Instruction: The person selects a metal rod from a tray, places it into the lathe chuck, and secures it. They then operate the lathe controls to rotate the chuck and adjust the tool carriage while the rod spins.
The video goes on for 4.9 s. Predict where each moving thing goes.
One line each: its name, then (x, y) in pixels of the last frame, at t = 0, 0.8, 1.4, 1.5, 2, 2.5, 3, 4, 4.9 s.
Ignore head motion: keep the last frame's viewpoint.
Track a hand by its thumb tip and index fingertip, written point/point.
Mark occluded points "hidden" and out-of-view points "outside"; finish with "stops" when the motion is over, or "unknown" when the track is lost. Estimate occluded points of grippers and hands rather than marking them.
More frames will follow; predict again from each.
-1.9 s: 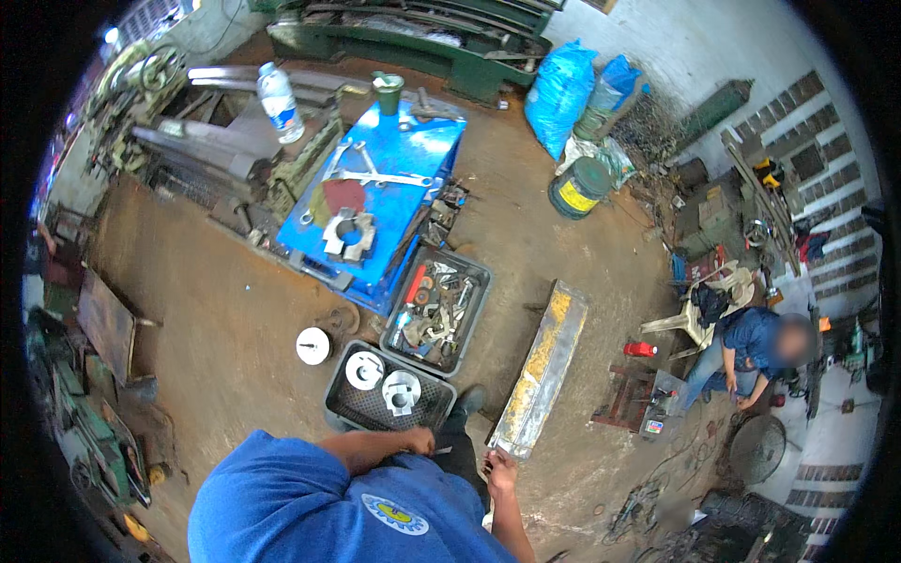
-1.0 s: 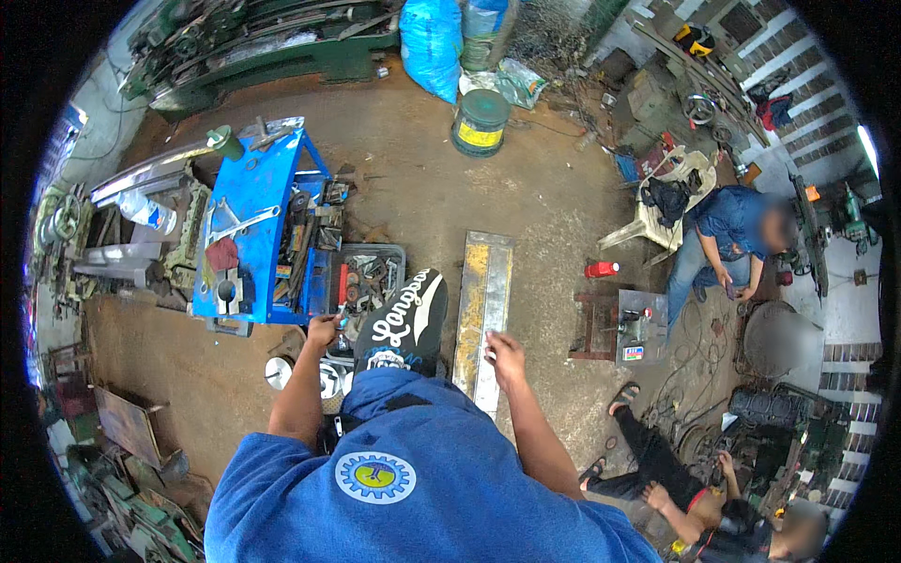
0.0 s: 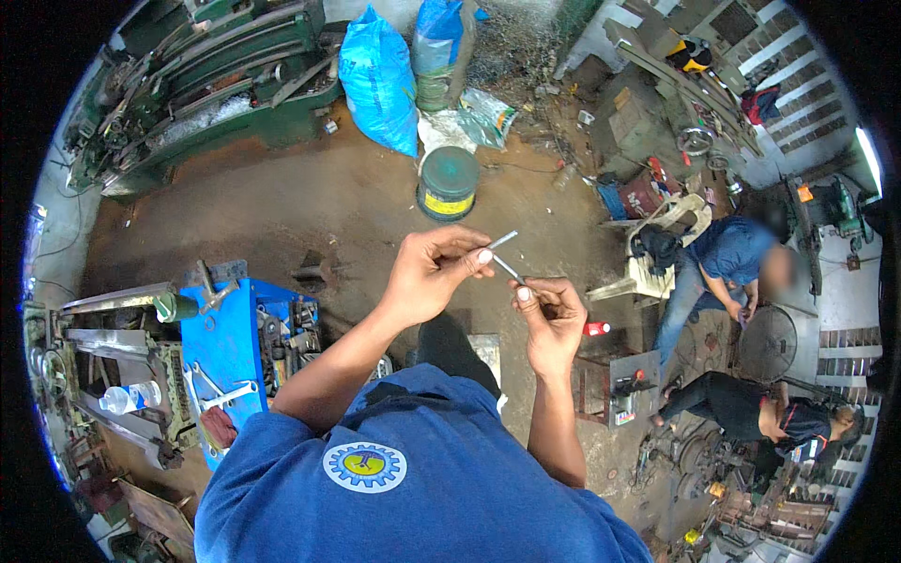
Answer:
short steel rod: (500, 242) (442, 83) (309, 73) (299, 72) hidden hidden hidden hidden (85, 133)
short steel rod: (508, 269) (447, 71) (312, 63) (301, 61) hidden hidden hidden hidden (89, 133)
left hand: (486, 255)/(489, 245) (443, 79)/(451, 84) (315, 69)/(323, 75) (298, 68)/(306, 74) (189, 114)/(198, 116) (134, 165)/(139, 163) (110, 178)/(114, 177) unknown
right hand: (522, 288)/(529, 283) (451, 76)/(451, 61) (311, 68)/(312, 65) (293, 68)/(296, 65) (184, 117)/(183, 119) (127, 167)/(126, 172) (107, 177)/(108, 180) (153, 197)/(158, 196) (90, 129)/(94, 124)

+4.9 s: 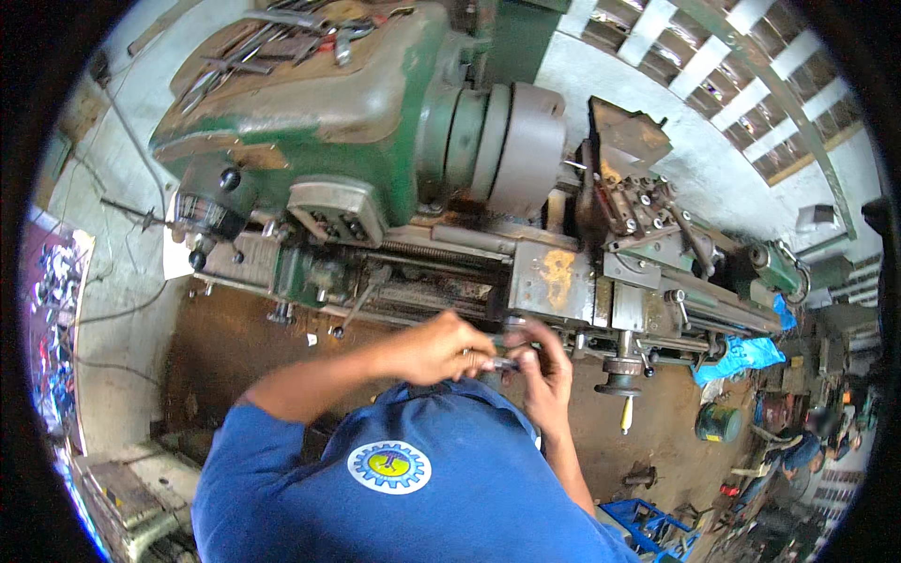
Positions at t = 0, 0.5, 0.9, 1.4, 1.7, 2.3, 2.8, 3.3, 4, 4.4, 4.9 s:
short steel rod: (496, 363) (485, 325) (491, 304) (504, 334) (524, 338) (545, 345) (550, 350) (555, 354) (504, 335) (394, 345) hidden
short steel rod: (512, 365) (495, 334) (512, 317) (535, 327) (554, 330) (565, 338) (569, 344) (572, 349) (538, 336) (367, 116) (310, 63)
left hand: (491, 353)/(482, 356) (474, 326)/(477, 341) (473, 312)/(496, 324) (489, 335)/(520, 326) (512, 340)/(540, 331) (532, 348)/(558, 339) (538, 354)/(564, 344) (542, 358)/(569, 347) (478, 345)/(498, 337) (379, 352)/(385, 345) (343, 345)/(351, 344)
right hand: (521, 356)/(523, 331) (500, 335)/(500, 318) (535, 331)/(532, 320) (560, 317)/(568, 298) (577, 321)/(586, 306) (593, 325)/(596, 316) (599, 326)/(603, 325) (600, 330)/(608, 332) (565, 321)/(574, 325) (394, 135)/(416, 133) (324, 60)/(333, 50)

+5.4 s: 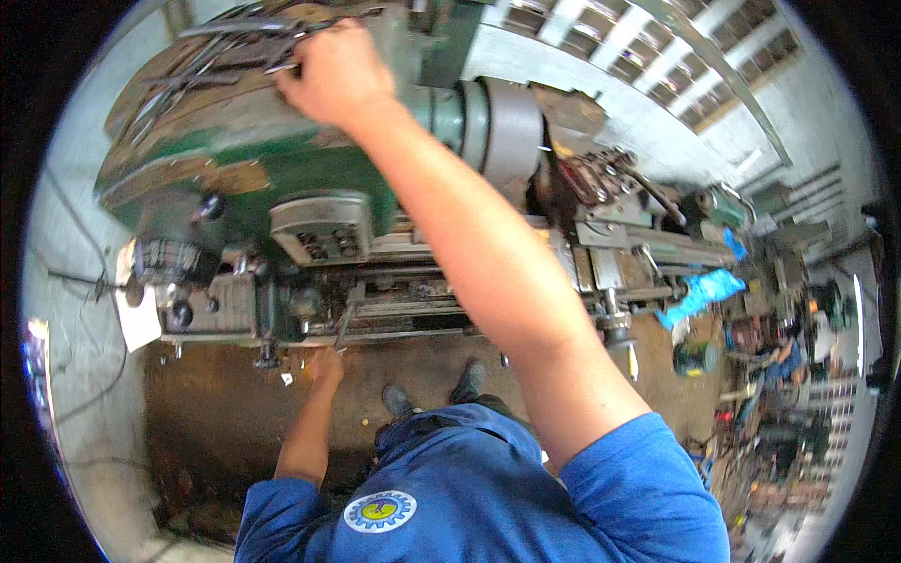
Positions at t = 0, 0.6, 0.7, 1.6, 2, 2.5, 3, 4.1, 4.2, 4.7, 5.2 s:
short steel rod: hidden hidden hidden (534, 216) (526, 164) stops
left hand: (341, 352)/(333, 356) (341, 367)/(333, 361) (350, 362)/(346, 360) (543, 227)/(542, 218) (441, 128)/(431, 94) (347, 63)/(328, 62) (344, 67)/(321, 71) (347, 67)/(325, 75) unknown
right hand: (286, 75)/(312, 66) (273, 77)/(299, 62) (275, 68)/(295, 55) (529, 246)/(528, 230) (521, 175)/(522, 169) (533, 170)/(529, 171) (538, 161)/(536, 156) stops

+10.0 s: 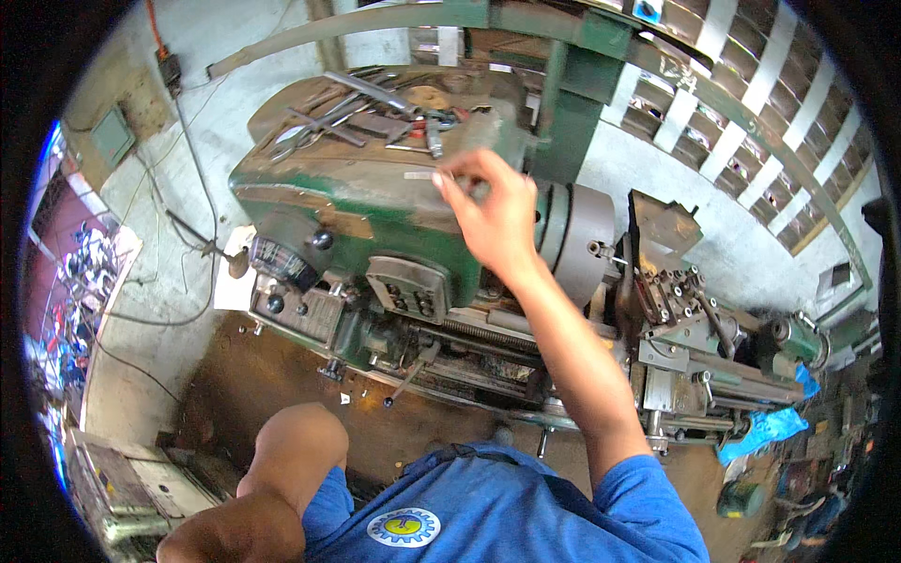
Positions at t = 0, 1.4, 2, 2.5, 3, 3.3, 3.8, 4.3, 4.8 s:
short steel rod: (421, 176) (389, 152) (389, 152) hidden hidden hidden hidden hidden hidden
right hand: (445, 182)/(455, 175) (384, 177)/(430, 127) (388, 168)/(421, 141) (385, 175)/(418, 157) (375, 184)/(412, 162) (375, 182)/(405, 148) (437, 438)/(448, 404) (656, 477)/(670, 463) (629, 481)/(656, 461)

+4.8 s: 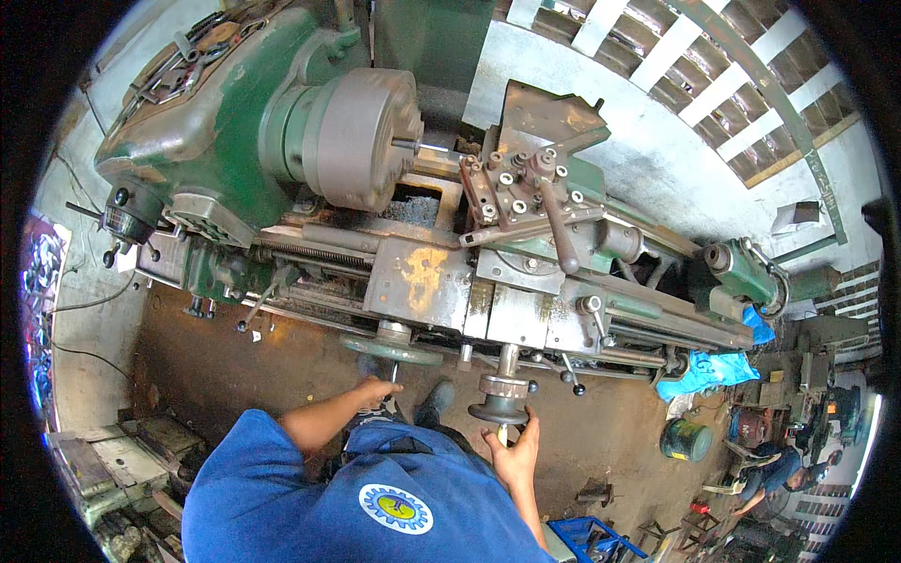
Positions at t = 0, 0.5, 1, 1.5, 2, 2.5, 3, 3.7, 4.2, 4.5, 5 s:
left hand: (405, 391)/(392, 397) (378, 365)/(370, 386) (395, 373)/(389, 380) (377, 333)/(360, 344) (362, 336)/(362, 340) (362, 336)/(361, 341) (363, 337)/(362, 343) (362, 338)/(363, 341) (355, 335)/(357, 340) (359, 336)/(360, 339) (405, 347)/(375, 351)
right hand: (488, 431)/(530, 408) (496, 431)/(522, 405) (498, 422)/(513, 410) (503, 424)/(514, 412) (504, 425)/(514, 411) (504, 425)/(514, 412) (542, 392)/(533, 396) (479, 430)/(539, 387) (522, 374)/(529, 381) (516, 386)/(518, 384) (516, 393)/(524, 385)

